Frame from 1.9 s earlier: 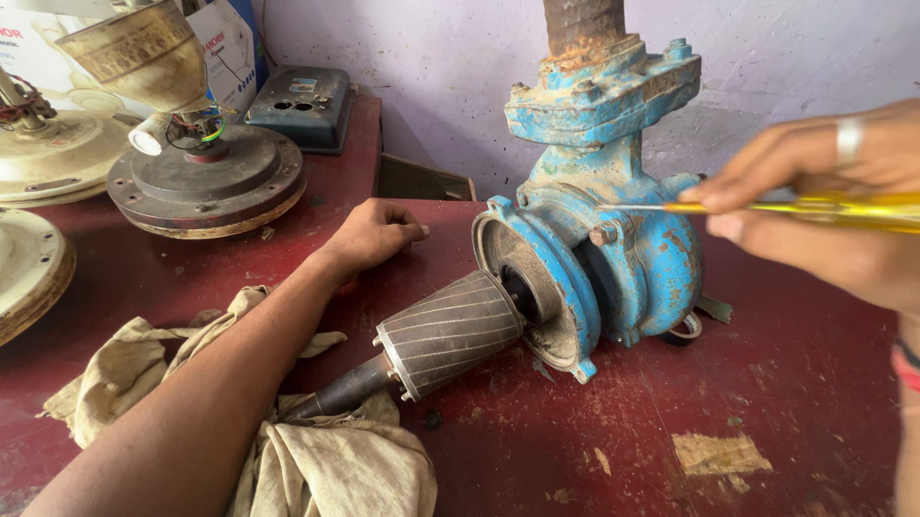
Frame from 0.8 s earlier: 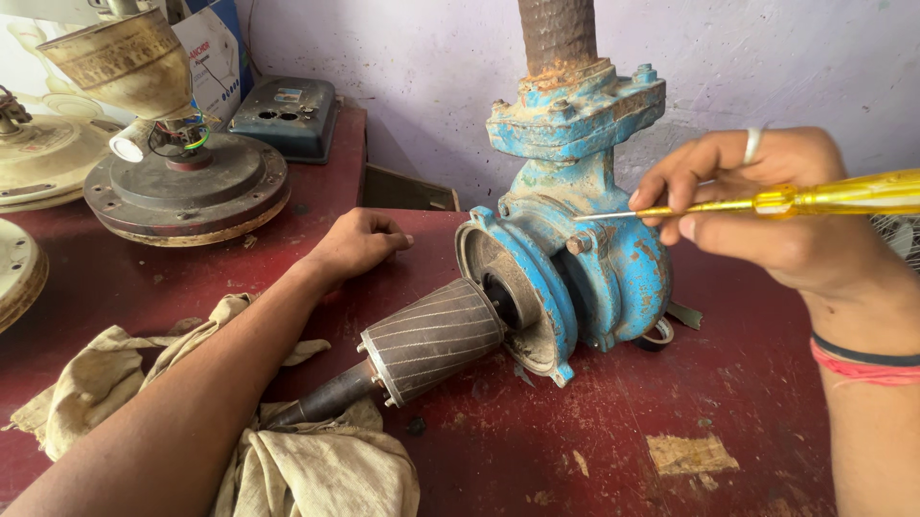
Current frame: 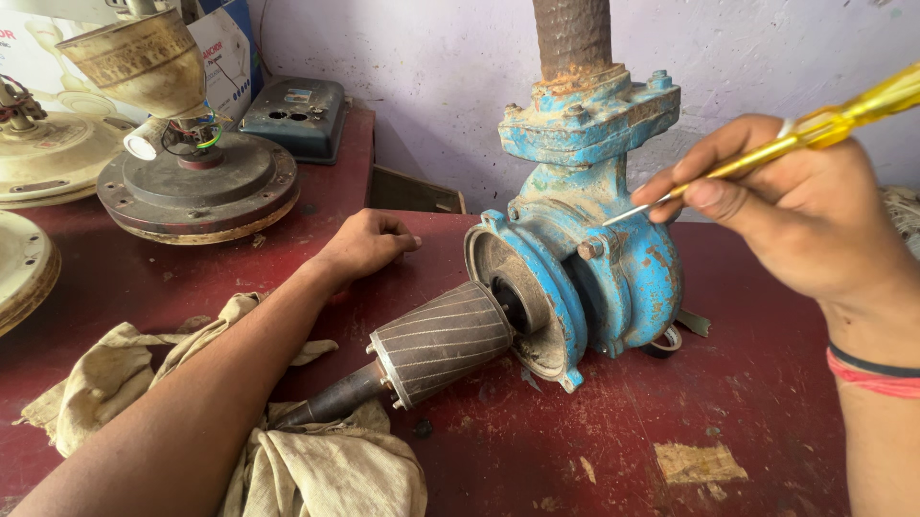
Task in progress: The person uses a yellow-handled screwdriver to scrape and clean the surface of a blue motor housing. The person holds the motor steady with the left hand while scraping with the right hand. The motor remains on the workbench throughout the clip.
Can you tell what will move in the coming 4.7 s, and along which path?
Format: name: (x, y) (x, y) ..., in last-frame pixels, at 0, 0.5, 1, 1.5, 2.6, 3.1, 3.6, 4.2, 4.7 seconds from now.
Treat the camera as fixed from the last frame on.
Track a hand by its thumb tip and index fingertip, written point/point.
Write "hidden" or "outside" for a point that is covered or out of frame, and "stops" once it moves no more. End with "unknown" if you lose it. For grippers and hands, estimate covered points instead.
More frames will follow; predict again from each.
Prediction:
yellow-handled screwdriver: (822, 129) (749, 132) (760, 116) (776, 118) (735, 132) (756, 131) (746, 140) (731, 162) (725, 149)
right hand: (696, 195)/(684, 181) (640, 189)/(631, 182) (652, 180)/(651, 176) (648, 181)/(653, 172) (631, 181)/(635, 181) (637, 188)/(635, 184) (637, 189)/(634, 186) (630, 198)/(633, 201) (621, 180)/(622, 183)

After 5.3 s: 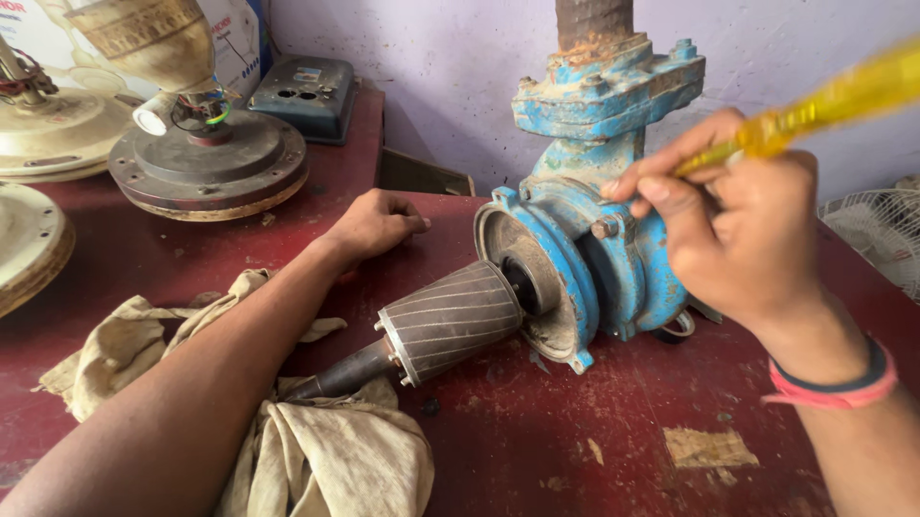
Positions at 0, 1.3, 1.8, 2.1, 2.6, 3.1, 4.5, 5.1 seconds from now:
yellow-handled screwdriver: (768, 134) (873, 186) (778, 245) (788, 236) (779, 217) (792, 226) (873, 180) (830, 199)
right hand: (646, 162)/(651, 171) (697, 195)/(692, 178) (667, 217)/(665, 197) (657, 204)/(658, 187) (672, 200)/(672, 194) (665, 193)/(662, 183) (705, 186)/(702, 190) (677, 199)/(673, 193)

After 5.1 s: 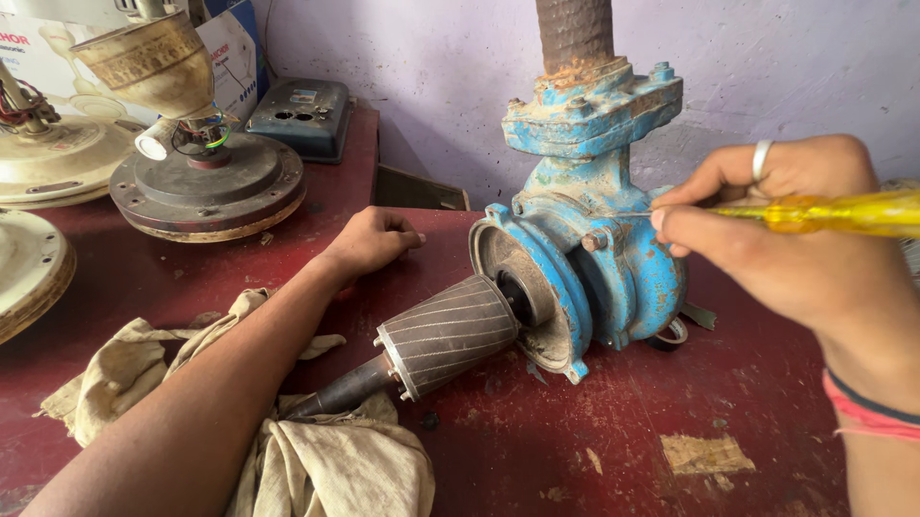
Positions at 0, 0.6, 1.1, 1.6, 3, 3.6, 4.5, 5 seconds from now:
yellow-handled screwdriver: (799, 214) (784, 217) (744, 242) (771, 212) (833, 178) (833, 180) (818, 177) (791, 189)
right hand: (657, 216)/(653, 210) (659, 212)/(658, 203) (632, 213)/(638, 198) (660, 201)/(659, 188) (681, 188)/(680, 186) (678, 185)/(673, 182) (680, 188)/(678, 191) (681, 190)/(682, 185)

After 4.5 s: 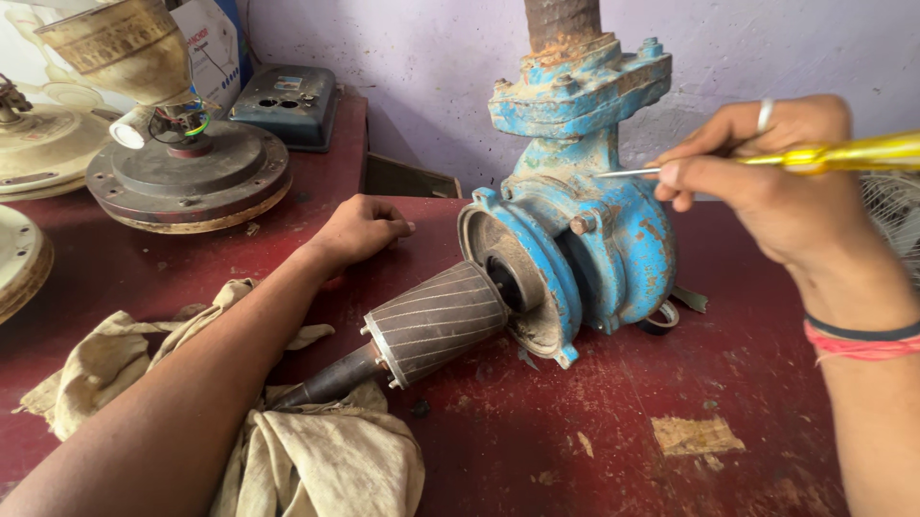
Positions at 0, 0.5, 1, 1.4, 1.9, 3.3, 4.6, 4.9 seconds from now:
yellow-handled screwdriver: (809, 159) (782, 172) (771, 217) (730, 215) (758, 199) (789, 171) (739, 193) (769, 191)
right hand: (672, 173)/(671, 175) (673, 175)/(674, 170) (641, 197)/(636, 183) (626, 186)/(628, 173) (635, 186)/(636, 176) (665, 173)/(665, 169) (632, 179)/(632, 176) (656, 178)/(655, 176)

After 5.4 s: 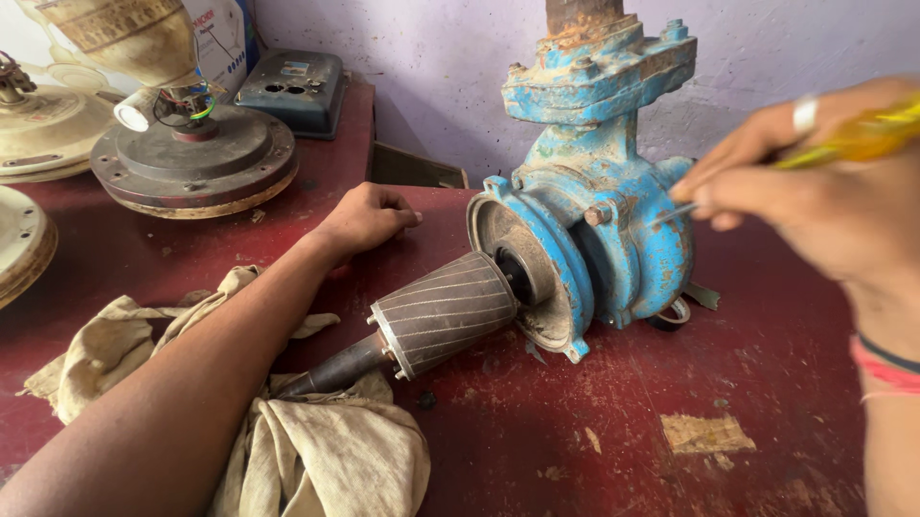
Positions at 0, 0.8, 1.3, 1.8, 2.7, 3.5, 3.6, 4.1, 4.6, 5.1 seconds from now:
yellow-handled screwdriver: (857, 138) (843, 173) (834, 168) (829, 166) (822, 185) outside (917, 358) (738, 316) (549, 25) (824, 400)
left hand: (415, 218)/(408, 226) (413, 217)/(406, 227) (415, 219)/(406, 225) (414, 218)/(407, 226) (416, 220)/(408, 227) (436, 131)/(426, 153) (471, 112)/(459, 124) (803, 394)/(740, 348) (618, 63)/(585, 45) (771, 397)/(824, 360)
right hand: (680, 174)/(675, 174) (658, 194)/(661, 186) (658, 187)/(653, 176) (657, 187)/(654, 180) (654, 185)/(652, 182) (797, 264)/(766, 284) (773, 261)/(748, 304) (644, 332)/(663, 345) (656, 288)/(656, 293) (669, 323)/(683, 312)

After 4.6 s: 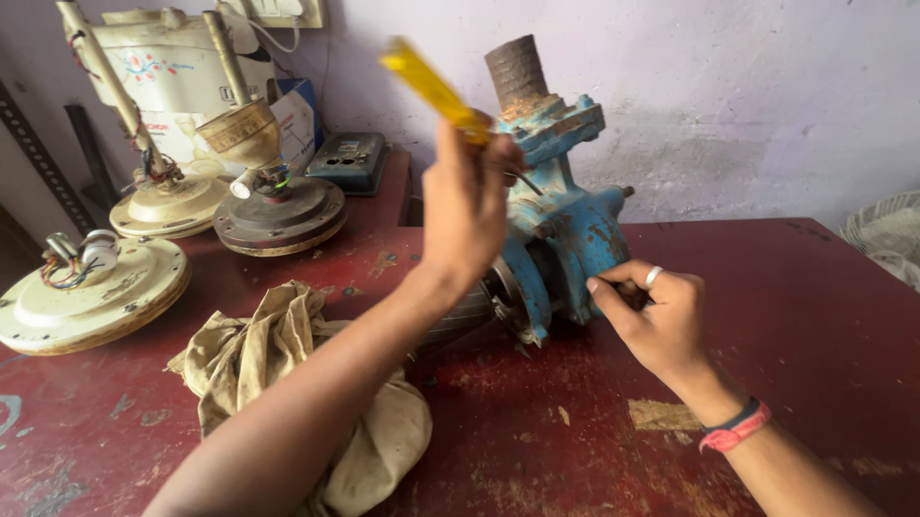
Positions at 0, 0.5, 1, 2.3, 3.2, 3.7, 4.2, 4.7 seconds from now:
yellow-handled screwdriver: (469, 124) (684, 339) (691, 341) (675, 184) (668, 185) (656, 183) (656, 172) (630, 193)
left hand: (510, 138)/(494, 130) (639, 336)/(661, 306) (530, 247)/(528, 207) (496, 212)/(498, 222) stops
right hand: (596, 280)/(599, 285) (592, 300)/(605, 292) (608, 270)/(619, 265) (588, 209)/(590, 207) (579, 212)/(582, 212) (575, 207)/(583, 210) (560, 197)/(575, 202) (560, 202)/(570, 204)

